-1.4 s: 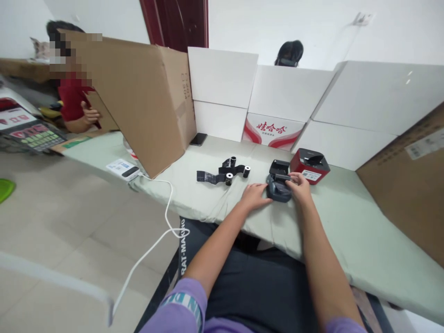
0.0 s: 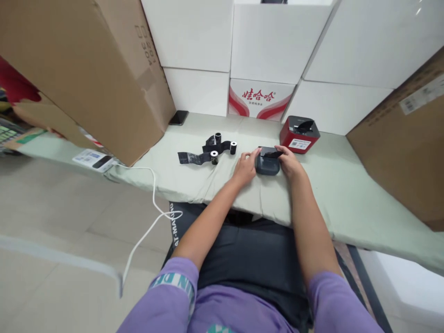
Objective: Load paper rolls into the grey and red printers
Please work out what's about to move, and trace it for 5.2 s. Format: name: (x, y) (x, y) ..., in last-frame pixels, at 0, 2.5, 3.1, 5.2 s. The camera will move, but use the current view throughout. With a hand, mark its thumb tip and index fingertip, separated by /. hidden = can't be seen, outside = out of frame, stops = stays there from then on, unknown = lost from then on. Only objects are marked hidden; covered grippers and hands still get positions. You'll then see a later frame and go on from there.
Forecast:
grey portable printer: (268, 163) (322, 168) stops
red printer with dark lid: (300, 134) (278, 138) (267, 152) (265, 154)
black paper roll with white end: (305, 126) (279, 133) (268, 147) (268, 146)
black paper roll: (271, 154) (323, 157) stops
right hand: (273, 155)/(274, 147) (277, 150)/(280, 145) (269, 163)/(274, 156) (288, 155)/(285, 158)

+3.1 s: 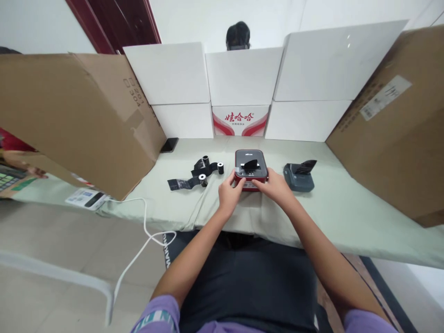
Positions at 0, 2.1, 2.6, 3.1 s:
left hand: (243, 178)/(237, 168) (240, 170)/(233, 168) (244, 162)/(250, 156) (243, 165)/(250, 158)
right hand: (253, 180)/(258, 173) (273, 169)/(271, 172) stops

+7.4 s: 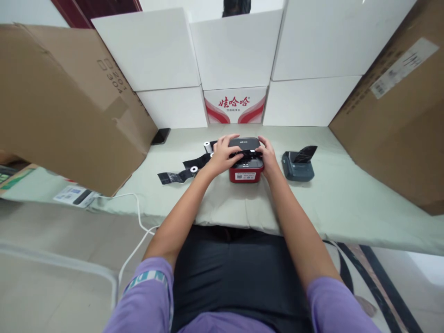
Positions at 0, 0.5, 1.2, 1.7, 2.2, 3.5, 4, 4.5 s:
red printer with dark lid: (246, 160) (245, 160) (246, 161) (245, 162) (245, 162) (246, 160) (278, 131) (282, 136)
black paper roll with dark end: (248, 154) (244, 154) (245, 154) (245, 155) (244, 155) (246, 156) (278, 124) (283, 127)
left hand: (241, 156)/(242, 156) (232, 155)/(232, 135) (234, 155)/(231, 141) (235, 155)/(232, 140) (234, 155)/(230, 141) (246, 170)/(232, 145) (279, 132)/(270, 114) (287, 153)/(275, 134)
right hand: (256, 149)/(256, 138) (255, 153)/(252, 141) (256, 155)/(254, 141) (257, 155)/(255, 141) (257, 155)/(255, 142) (259, 157)/(256, 162) (287, 129)/(287, 126) (309, 138)/(305, 140)

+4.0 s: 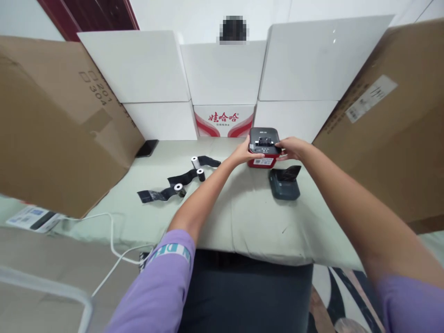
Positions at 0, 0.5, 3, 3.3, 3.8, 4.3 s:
grey portable printer: (284, 186) (284, 186) (240, 190) stops
black paper roll: (289, 174) (289, 174) (241, 179) (242, 177) stops
left hand: (265, 150)/(257, 131) (274, 171)/(262, 151) (238, 204)/(231, 180) stops
right hand: (273, 146)/(274, 144) (294, 156)/(291, 157) unknown

